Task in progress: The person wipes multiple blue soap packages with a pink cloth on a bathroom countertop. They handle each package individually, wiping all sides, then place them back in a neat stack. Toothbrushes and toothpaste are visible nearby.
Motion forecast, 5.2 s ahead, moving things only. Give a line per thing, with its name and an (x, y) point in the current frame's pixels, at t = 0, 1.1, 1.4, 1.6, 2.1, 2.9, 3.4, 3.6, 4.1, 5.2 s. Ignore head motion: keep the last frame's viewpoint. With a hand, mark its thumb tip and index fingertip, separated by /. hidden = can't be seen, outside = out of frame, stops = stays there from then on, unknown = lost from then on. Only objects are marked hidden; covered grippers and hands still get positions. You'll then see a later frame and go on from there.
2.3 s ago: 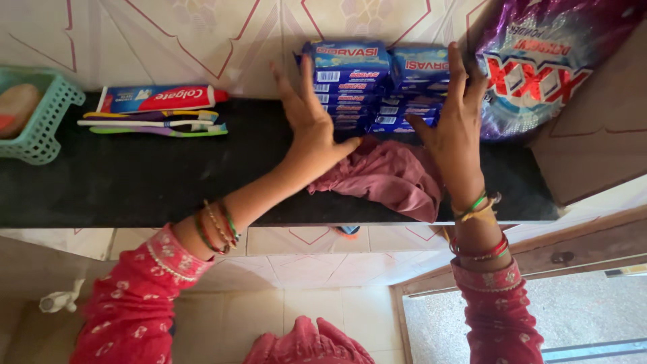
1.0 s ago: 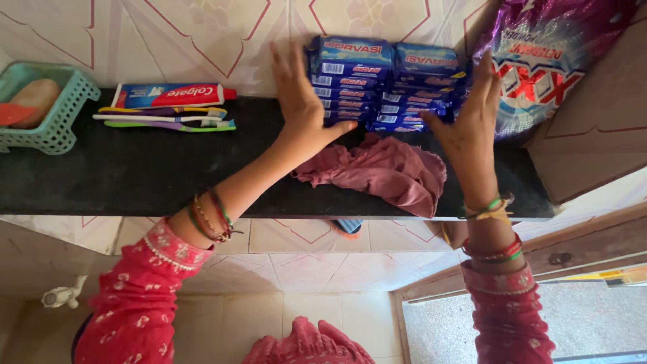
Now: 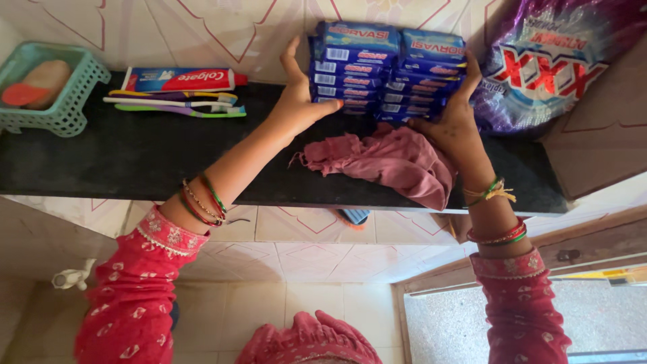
stack of blue soap packages: (425, 76) (418, 69) (418, 69) (418, 69) (418, 69) (420, 74) (410, 72) (413, 72) (407, 73) (405, 75)
left hand: (340, 104)/(298, 35) (331, 76)/(364, 49) (341, 83)/(363, 49) (341, 83)/(363, 51) (356, 98)/(347, 35) (344, 72)/(310, 22) (347, 53)/(356, 24) (343, 53)/(351, 27) (350, 64)/(372, 29) (340, 66)/(366, 31)
right hand: (410, 122)/(469, 53) (422, 134)/(462, 80) (409, 125)/(446, 67) (407, 123)/(443, 64) (409, 115)/(456, 54) (419, 91)/(458, 41) (423, 92)/(442, 40) (424, 94)/(443, 43) (421, 75)/(427, 39) (416, 88)/(420, 49)

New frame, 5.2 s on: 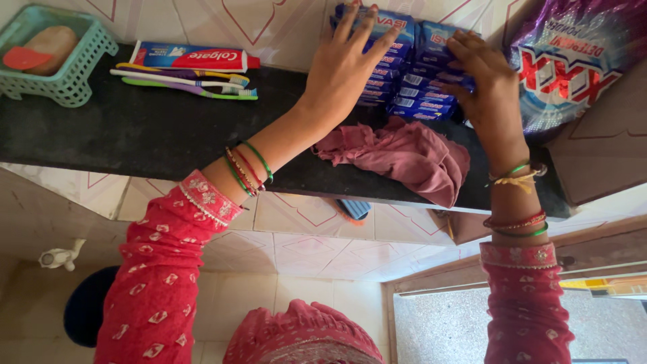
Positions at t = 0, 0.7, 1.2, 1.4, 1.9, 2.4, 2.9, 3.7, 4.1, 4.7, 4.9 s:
pink cloth: (402, 156) (402, 156) (402, 156) (402, 156) (402, 156) (393, 154) (380, 159) (402, 168) (421, 165) (422, 161) (418, 159)
purple detergent powder bag: (570, 67) (570, 67) (570, 67) (570, 67) (570, 67) (570, 67) (570, 67) (538, 76) (534, 73) (528, 72) (534, 72)
left hand: (365, 58)/(396, 23) (368, 56)/(400, 20) (360, 55)/(400, 23) (362, 58)/(399, 22) (361, 60)/(400, 27) (382, 87)/(421, 68) (380, 168)/(404, 122) (397, 172)/(432, 144) (410, 170)/(448, 142) (418, 164)/(450, 139) (415, 163)/(447, 134)
right hand: (440, 86)/(451, 47) (436, 80)/(457, 42) (431, 95)/(450, 43) (426, 99)/(451, 42) (423, 105)/(454, 37) (400, 173)/(417, 125) (394, 175)/(400, 133) (492, 125)/(573, 97) (485, 120)/(569, 99) (483, 117)/(563, 96) (492, 113)/(571, 91)

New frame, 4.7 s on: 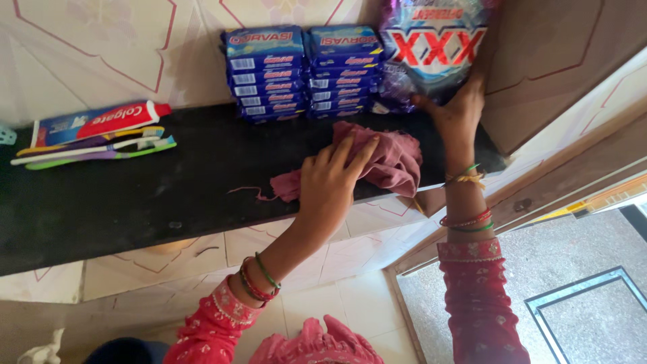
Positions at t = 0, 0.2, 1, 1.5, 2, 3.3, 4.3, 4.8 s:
stack of blue soap packages: (265, 74) (265, 74) (274, 68) (278, 75) (242, 81) (229, 84) stops
stack of blue soap packages: (343, 71) (343, 71) (347, 65) (345, 74) (313, 74) stops
pink cloth: (359, 164) (356, 162) (360, 165) (360, 165) (360, 165) (289, 172) (276, 178) (278, 180)
purple detergent powder bag: (435, 49) (440, 47) (450, 42) (450, 42) (450, 42) (450, 42) (430, 45) (408, 48)
left hand: (355, 168)/(375, 137) (353, 167)/(371, 133) (262, 106)/(219, 63) (243, 68)/(262, 60) (201, 73)/(221, 65) (304, 189)/(322, 138) (287, 186)/(309, 169) (287, 188)/(311, 170)
right hand: (411, 99)/(474, 61) (418, 94)/(480, 55) (380, 78)/(385, 61) (381, 45)/(345, 54) (341, 44)/(308, 57) (303, 176)/(309, 139) (421, 81)/(452, 38) (393, 82)/(419, 46)

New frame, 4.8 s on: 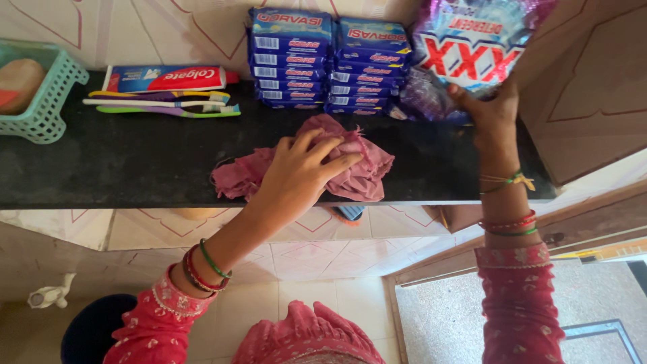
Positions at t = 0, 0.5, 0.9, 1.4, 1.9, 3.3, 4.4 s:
pink cloth: (313, 164) (311, 161) (318, 164) (313, 158) (313, 158) (302, 155) (297, 153)
purple detergent powder bag: (469, 58) (462, 58) (458, 49) stops
Colgate toothpaste tube: (169, 78) (169, 78) (169, 78) (169, 78) (163, 88) (122, 107) (122, 107)
bunch of toothbrushes: (162, 103) (162, 103) (162, 103) (162, 103) (154, 106) (119, 122) (119, 122)
left hand: (328, 170)/(357, 156) (329, 169)/(358, 153) (338, 199)/(354, 146) (177, 121)/(169, 58) (177, 108)/(175, 71) unknown
right hand: (451, 87)/(485, 56) (466, 79)/(529, 45) (413, 112)/(504, 35) (372, 129)/(452, 46) (297, 192)/(299, 116) (303, 172)/(311, 129) (265, 173)/(255, 156)

